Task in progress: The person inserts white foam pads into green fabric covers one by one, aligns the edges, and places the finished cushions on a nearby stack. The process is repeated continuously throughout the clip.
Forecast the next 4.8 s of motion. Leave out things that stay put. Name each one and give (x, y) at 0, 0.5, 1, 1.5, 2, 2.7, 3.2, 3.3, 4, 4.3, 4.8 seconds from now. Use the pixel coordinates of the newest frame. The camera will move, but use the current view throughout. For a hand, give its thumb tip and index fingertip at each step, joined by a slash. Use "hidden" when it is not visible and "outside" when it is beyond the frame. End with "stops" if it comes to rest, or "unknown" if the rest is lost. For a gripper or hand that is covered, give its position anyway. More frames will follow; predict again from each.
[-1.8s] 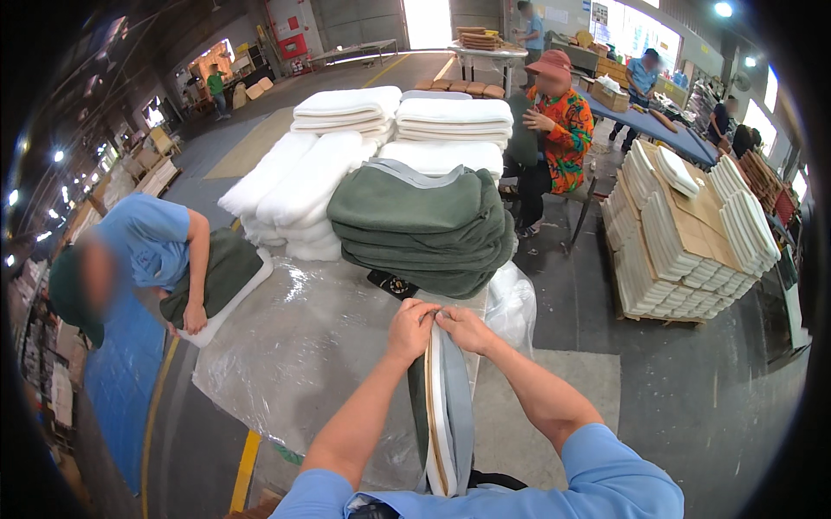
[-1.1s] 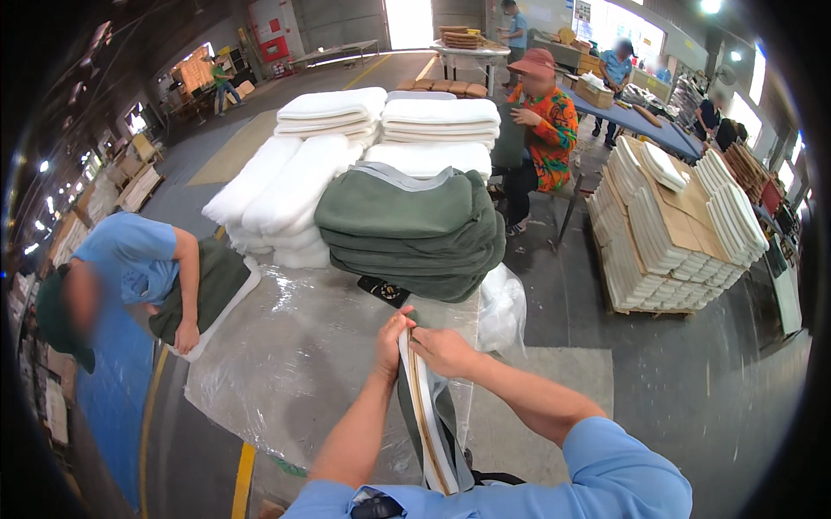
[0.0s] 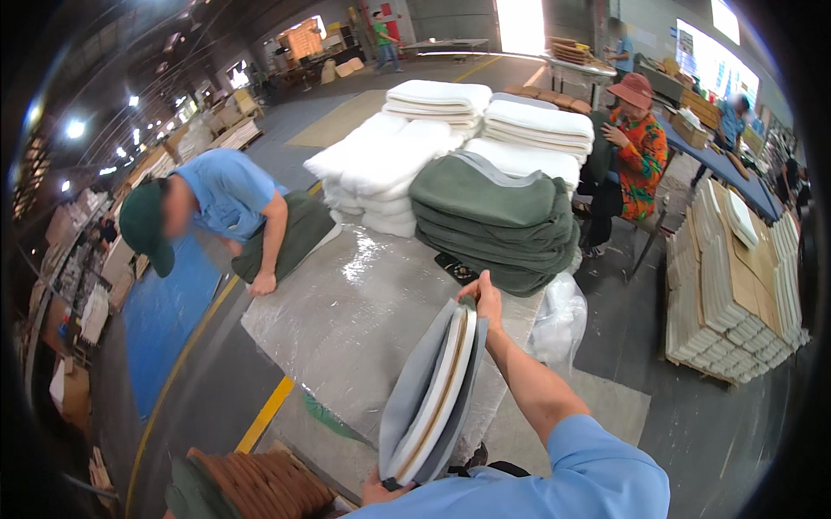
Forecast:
green fabric cushion with white foam pad: (432, 393) (443, 380) (466, 377) (483, 373) (477, 371) (479, 384) (478, 360) (480, 356) (481, 360) (481, 353) (477, 350)
left hand: (412, 483)/(390, 459) (468, 460)/(448, 420) (449, 315)/(440, 306) (448, 260)/(454, 273) (505, 239)/(522, 269) (474, 314)/(488, 325) (475, 273)/(484, 300) (475, 271)/(484, 298) (463, 271)/(482, 272) (463, 274)/(472, 272) (467, 267)/(484, 275)
right hand: (486, 269)/(460, 295) (434, 300)/(434, 281) (450, 289)/(450, 282) (468, 289)/(464, 290) (471, 299)/(467, 301) (481, 306)/(476, 308) (478, 310)/(476, 310) (478, 311)/(476, 309) (496, 259)/(482, 262) (482, 263)/(467, 263) (493, 238)/(476, 242)

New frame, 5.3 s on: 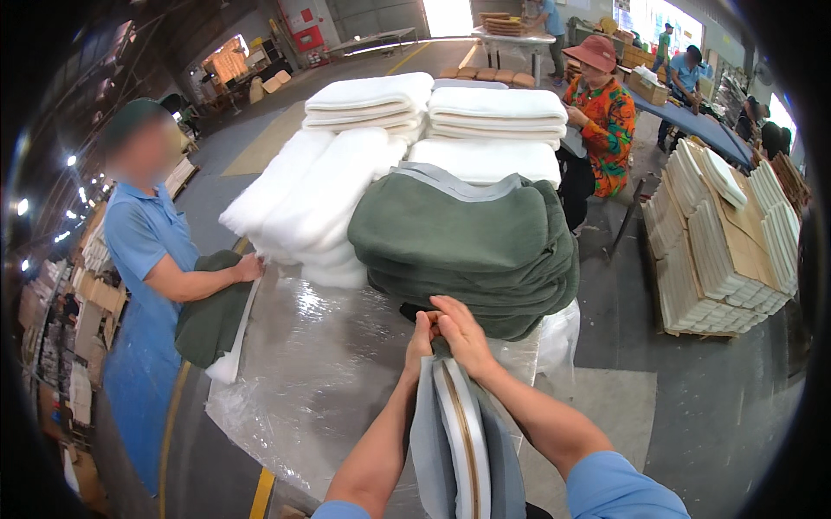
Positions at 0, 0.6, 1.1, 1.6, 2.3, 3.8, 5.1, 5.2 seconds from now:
green fabric cushion with white foam pad: (464, 439) (463, 447) (471, 451) (492, 455) (473, 443) (464, 451) (449, 457) (436, 462)
left hand: (417, 311)/(446, 317) (409, 289)/(452, 299) (472, 279)/(509, 296) (478, 385)/(495, 392) (459, 331)/(467, 353) (426, 334)/(444, 357) (395, 344)/(419, 362) (376, 350)/(396, 366)
right hand: (442, 320)/(434, 298) (432, 364)/(425, 354) (444, 372)/(446, 370) (475, 399)/(478, 396) (457, 384)/(458, 384) (438, 395)/(436, 392) (455, 350)/(442, 349) (459, 374)/(445, 373)

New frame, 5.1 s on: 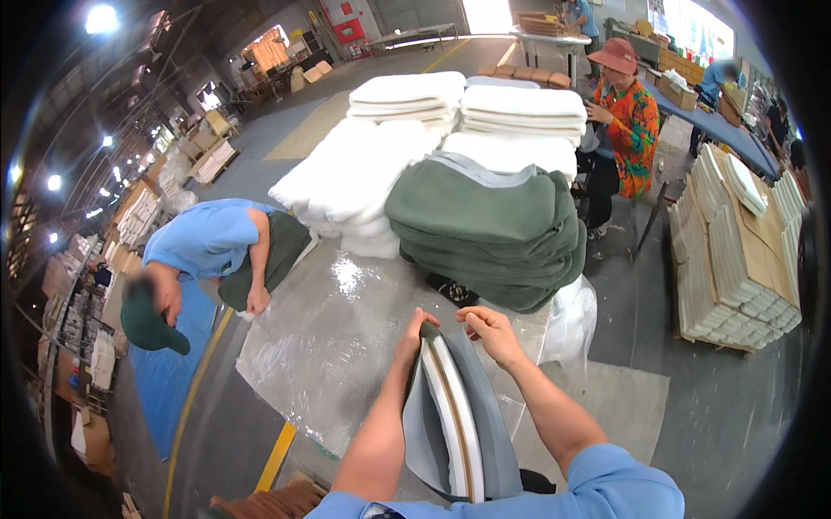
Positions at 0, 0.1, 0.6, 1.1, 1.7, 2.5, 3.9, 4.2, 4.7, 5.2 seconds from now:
green fabric cushion with white foam pad: (454, 415) (442, 419) (407, 423) (427, 469) (436, 440) (450, 460) outside outside outside outside
left hand: (417, 305)/(437, 325) (400, 310)/(417, 328) (290, 400)/(305, 395) (328, 480)/(340, 476) (328, 443)/(351, 446) (379, 486)/(387, 480) outside outside outside outside
right hand: (468, 313)/(457, 313) (470, 336)/(459, 336) (513, 425)/(496, 417) (505, 435)/(509, 428) (521, 389)/(511, 399) (504, 398)/(501, 400) outside outside outside outside

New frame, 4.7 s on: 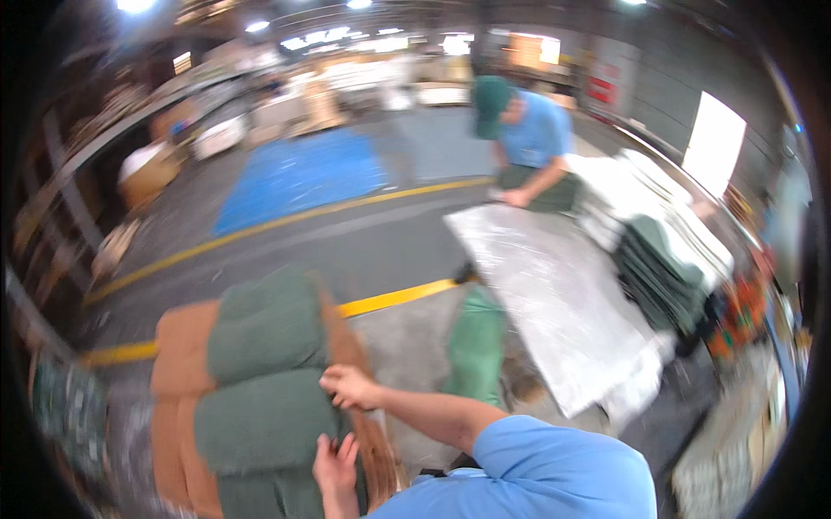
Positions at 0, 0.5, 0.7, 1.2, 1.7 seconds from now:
left hand: (318, 437)/(327, 434) (430, 447)/(431, 435) (487, 403)/(484, 394) (624, 432)/(625, 423) (637, 378)/(634, 371)
right hand: (322, 378)/(323, 377) (534, 461)/(530, 460) (556, 474)/(551, 472) (642, 457)/(638, 456) (638, 425)/(633, 427)

